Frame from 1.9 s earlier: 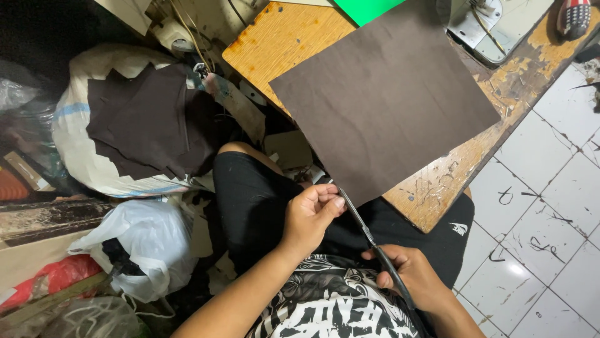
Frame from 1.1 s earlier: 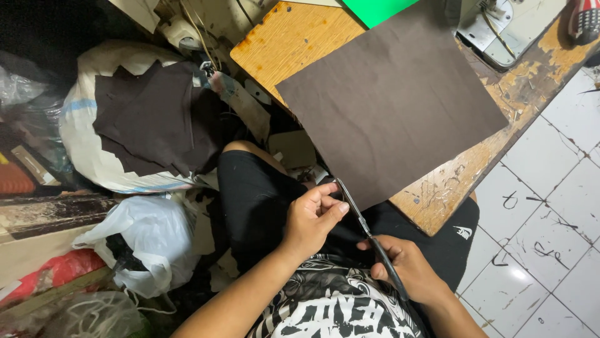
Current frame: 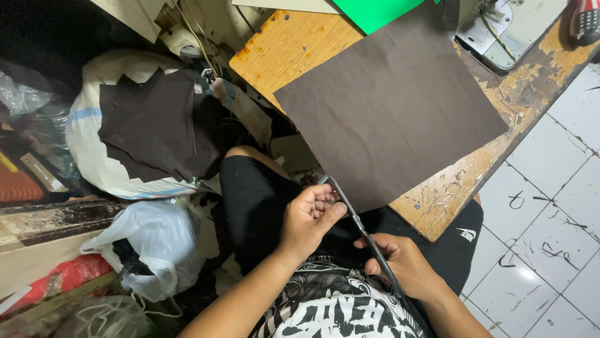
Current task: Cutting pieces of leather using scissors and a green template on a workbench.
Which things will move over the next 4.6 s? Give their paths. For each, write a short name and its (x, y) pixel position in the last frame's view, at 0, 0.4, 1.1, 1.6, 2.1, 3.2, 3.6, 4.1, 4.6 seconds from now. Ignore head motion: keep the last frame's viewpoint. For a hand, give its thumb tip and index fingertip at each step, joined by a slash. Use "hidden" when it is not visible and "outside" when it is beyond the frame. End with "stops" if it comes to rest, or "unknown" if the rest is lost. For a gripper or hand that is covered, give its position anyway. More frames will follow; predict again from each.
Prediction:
black-handled scissors: (367, 238) (367, 236) (357, 227) (350, 217) (343, 208) (332, 191) (326, 182) (321, 173) (313, 162)
left hand: (342, 207)/(337, 189) (333, 195)/(334, 197) (331, 200)/(332, 204) (328, 203)/(329, 208) (325, 203)/(326, 207) (321, 201)/(320, 206) (318, 201)/(315, 208) (311, 202)/(312, 209) (307, 203)/(308, 207)
right hand: (367, 264)/(356, 249) (369, 261)/(356, 250) (355, 251)/(346, 239) (346, 244)/(340, 231) (339, 233)/(334, 222) (323, 208)/(321, 211) (317, 198)/(322, 203) (309, 184)/(315, 196) (303, 173)/(317, 191)

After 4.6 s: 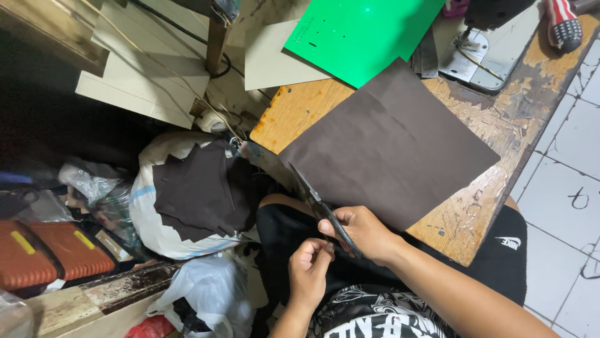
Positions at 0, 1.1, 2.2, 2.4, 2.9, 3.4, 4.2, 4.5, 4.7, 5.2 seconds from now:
brown leather sheet: (388, 150) (385, 148) (376, 156) (393, 180) (398, 193) (402, 232) (423, 147) (421, 163) stops
black-handled scissors: (325, 211) (315, 198) (443, 258) (464, 269) (472, 261) (589, 253) (592, 139) (568, 143) (581, 166) (462, 320)
left hand: (329, 247)/(332, 251) (323, 248)/(325, 254) (336, 215)/(328, 207) (367, 239)/(362, 226) (414, 273)/(409, 277) (328, 220)/(327, 204) (375, 224)/(373, 226) (385, 240)/(380, 233) (387, 244)/(382, 238) (390, 252)/(385, 244)
right hand: (317, 222)/(333, 236) (300, 202)/(332, 219) (417, 287)/(423, 279) (430, 281)/(434, 280) (428, 272)/(439, 270) (490, 265)/(510, 252) (532, 164)/(553, 151) (518, 170)/(540, 161) (537, 182)/(558, 176) outside/(454, 327)

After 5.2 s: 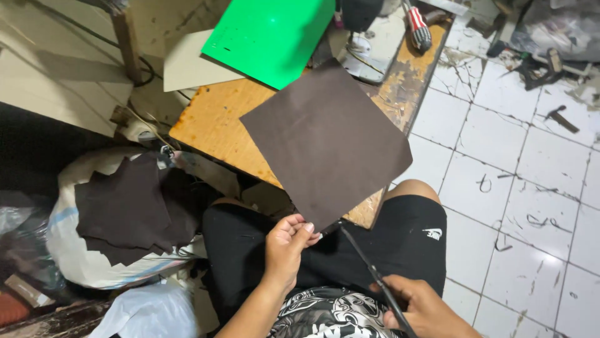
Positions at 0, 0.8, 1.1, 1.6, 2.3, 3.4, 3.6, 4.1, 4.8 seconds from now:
black-handled scissors: (377, 277) (353, 279) (354, 278) (354, 279) (352, 276) (344, 270) (340, 266) (337, 264) (333, 258)
left hand: (310, 225)/(307, 220) (313, 232)/(311, 224) (314, 234)/(310, 226) (313, 235)/(310, 227) (314, 236)/(310, 228) (314, 242)/(310, 230) stops
right hand: (381, 314)/(371, 286) (353, 302)/(347, 293) (351, 304)/(347, 292) (349, 305)/(348, 293) (349, 301)/(346, 290) (341, 294)/(339, 285) (336, 290)/(335, 279) (331, 285)/(332, 278) (326, 278)/(329, 273)

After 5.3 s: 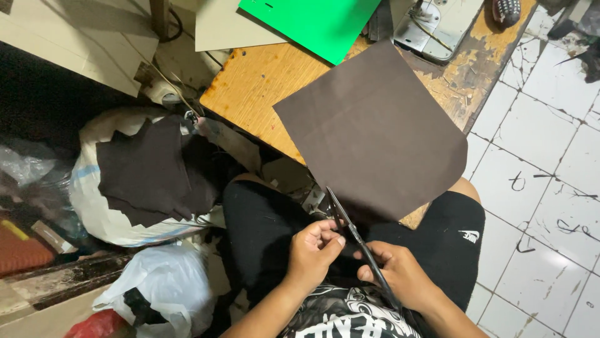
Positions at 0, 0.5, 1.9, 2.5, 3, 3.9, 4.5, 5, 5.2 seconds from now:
brown leather sheet: (372, 134) (371, 129) (374, 125) (381, 122) (385, 122) (391, 120) stops
black-handled scissors: (364, 247) (356, 236) (337, 218) (331, 201) (329, 188) (322, 170) (316, 158) (310, 152) (308, 149)
thin leather strip: (333, 217) (331, 215) (318, 214) (318, 216) (318, 219) (312, 211) (301, 205) (295, 202) (293, 201)
left hand: (342, 238)/(340, 225) (338, 237)/(339, 223) (331, 240)/(330, 223) (324, 239)/(326, 224) (321, 240)/(320, 222) (315, 239)/(314, 221) (309, 234)/(306, 217) (304, 234)/(301, 218) (302, 234)/(300, 217)
right hand: (356, 268)/(356, 260) (351, 260)/(350, 251) (330, 230)/(338, 240) (322, 212)/(338, 227) (321, 194)/(333, 216) (310, 169)/(313, 197) (303, 155)/(311, 184) (296, 146)/(304, 176) (294, 143)/(302, 175)

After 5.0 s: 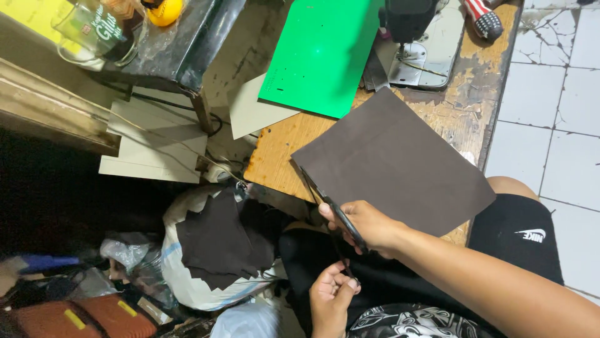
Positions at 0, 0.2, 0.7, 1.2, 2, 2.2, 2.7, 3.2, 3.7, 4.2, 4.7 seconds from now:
brown leather sheet: (393, 167) (392, 168) (392, 167) (391, 167) (385, 168) (385, 168) (385, 168) (385, 194) (382, 201) (383, 219) outside
black-handled scissors: (334, 207) (331, 205) (325, 199) (322, 196) (330, 186) (403, 156) (491, 131) (484, 152) (455, 139) (467, 139) (467, 139)
thin leather strip: (338, 250) (337, 249) (334, 248) (330, 245) (328, 233) (317, 262) hidden hidden hidden hidden hidden
left hand: (353, 280)/(348, 264) (352, 280)/(347, 263) (349, 281)/(343, 262) (345, 280)/(340, 262) (332, 282)/(327, 266) (312, 286)/(308, 274) (341, 268)/(315, 247) (363, 249)/(361, 235) (327, 254)/(345, 256) (363, 263)/(364, 257) (418, 309)/(422, 290)
right hand: (320, 206)/(334, 228) (317, 204)/(332, 228) (311, 196)/(322, 221) (305, 189)/(321, 215) (325, 187)/(354, 206) (392, 183)/(413, 183) (490, 144)/(512, 149) (484, 169)/(495, 157) (462, 155)/(473, 143) (424, 284)/(414, 222) outside

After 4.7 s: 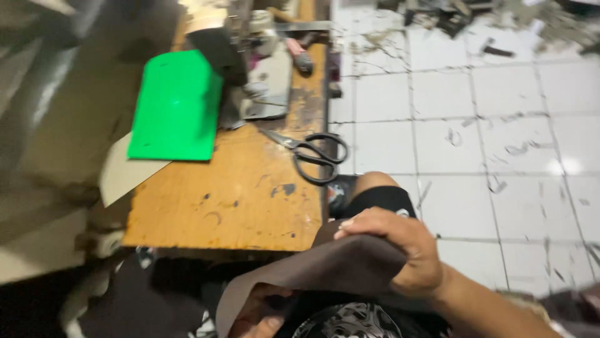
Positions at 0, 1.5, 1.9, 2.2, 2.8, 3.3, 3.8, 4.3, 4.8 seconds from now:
brown leather sheet: (319, 265) (431, 253) (314, 266) (229, 322) outside outside outside outside (253, 310)
left hand: (276, 313)/(286, 294) (370, 335)/(348, 266) (301, 301)/(294, 288) (231, 315)/(237, 298) (266, 325)/(253, 305) (250, 327)/(251, 313) (260, 333)/(255, 331) outside (276, 311)/(269, 305)
right hand: (369, 264)/(351, 229) (446, 293)/(425, 226) (336, 226)/(318, 184) (329, 200)/(328, 161) (265, 309)/(254, 298) (267, 308)/(272, 300) (250, 337)/(261, 319) outside (308, 281)/(296, 266)

